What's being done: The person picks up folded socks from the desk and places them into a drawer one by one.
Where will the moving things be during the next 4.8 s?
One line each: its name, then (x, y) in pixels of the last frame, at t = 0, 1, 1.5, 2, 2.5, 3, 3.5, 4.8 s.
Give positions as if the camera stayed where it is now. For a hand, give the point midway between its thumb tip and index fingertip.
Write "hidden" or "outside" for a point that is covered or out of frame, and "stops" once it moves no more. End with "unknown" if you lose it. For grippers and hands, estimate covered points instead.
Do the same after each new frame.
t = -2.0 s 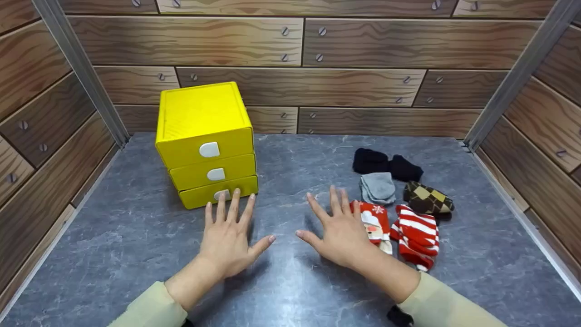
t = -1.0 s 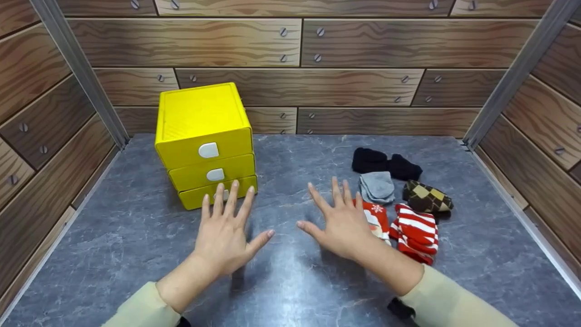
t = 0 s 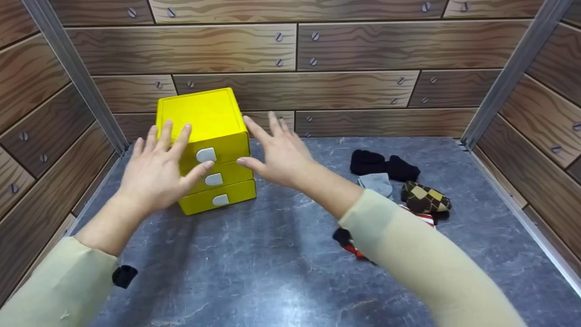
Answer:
yellow three-drawer cabinet: (204, 144) (216, 147) (250, 145) (279, 141) (294, 141) (293, 138) (292, 133) (292, 133)
yellow drawer with white handle: (205, 153) (218, 155) (253, 151) (279, 149) (298, 149) stops
left hand: (211, 149) (214, 149) (247, 147) (272, 144) (281, 137) (276, 122) stops
right hand: (252, 143) (258, 147) (290, 146) (315, 145) (333, 144) (333, 146) (334, 147) (307, 156)

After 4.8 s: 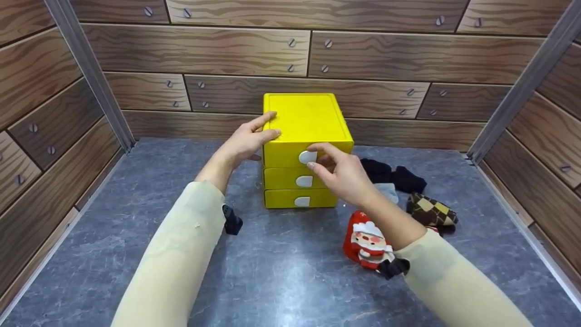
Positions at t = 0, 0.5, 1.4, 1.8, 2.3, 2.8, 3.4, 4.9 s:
yellow drawer with white handle: (307, 156) (307, 162) (312, 180) (313, 185) stops
right hand: (315, 163) (316, 168) (322, 199) (323, 211) (324, 218) (336, 218) (415, 202) (421, 232)

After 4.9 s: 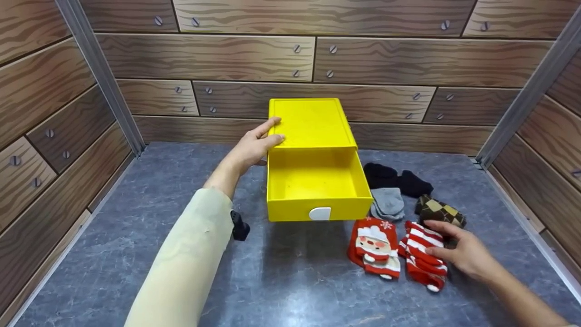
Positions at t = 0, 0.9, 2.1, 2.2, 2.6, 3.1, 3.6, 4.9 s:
red and white striped socks: (424, 254) (424, 254) (426, 246) (427, 243) (427, 228) (418, 194) (365, 157) (291, 171)
right hand: (428, 238) (427, 238) (440, 228) (440, 228) (438, 214) (433, 183) (380, 145) (300, 164)

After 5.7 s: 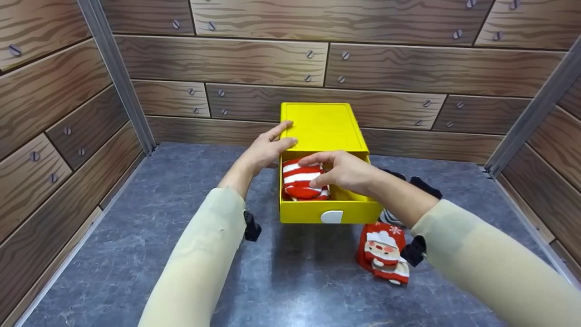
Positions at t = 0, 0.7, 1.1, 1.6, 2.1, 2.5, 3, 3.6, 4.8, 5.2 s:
right hand: (312, 178) (313, 180) (330, 169) (383, 152) (419, 180) (418, 209) (404, 229) (396, 238) stops

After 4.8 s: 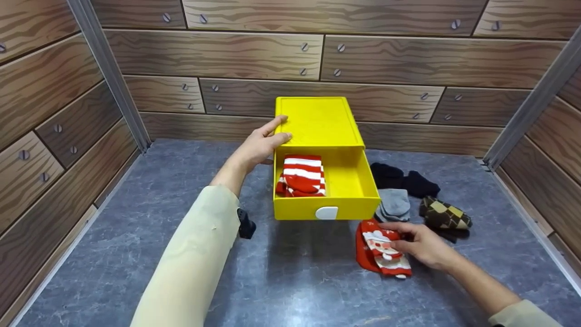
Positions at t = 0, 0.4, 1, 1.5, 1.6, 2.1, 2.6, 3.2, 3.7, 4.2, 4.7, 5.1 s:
red Santa socks: (382, 249) (385, 249) (392, 238) (410, 206) (413, 197) (397, 157) (357, 155) (345, 164) (344, 165) (340, 172) (338, 174) (339, 176)
right hand: (390, 236) (392, 236) (404, 225) (427, 195) (432, 187) (419, 151) (375, 147) (357, 157) (357, 161) (351, 172) (350, 178) (352, 178)

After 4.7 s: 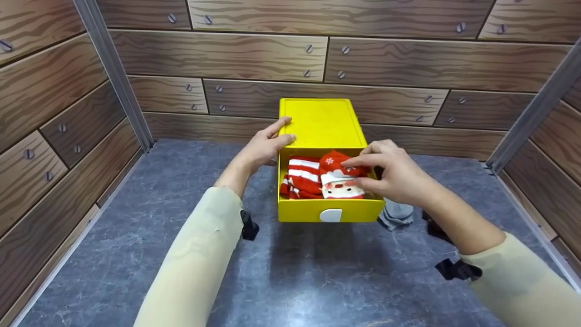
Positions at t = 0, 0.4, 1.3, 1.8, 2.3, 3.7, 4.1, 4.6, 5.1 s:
yellow drawer with white handle: (330, 204) (330, 204) (330, 204) (330, 204) (328, 193) (322, 162) stops
left hand: (301, 133) (301, 133) (302, 133) (302, 133) (301, 132) (306, 132) (309, 146) stops
right hand: (354, 180) (356, 180) (369, 210) (345, 222) (340, 208) (332, 171) (331, 169) (333, 171) (341, 184)

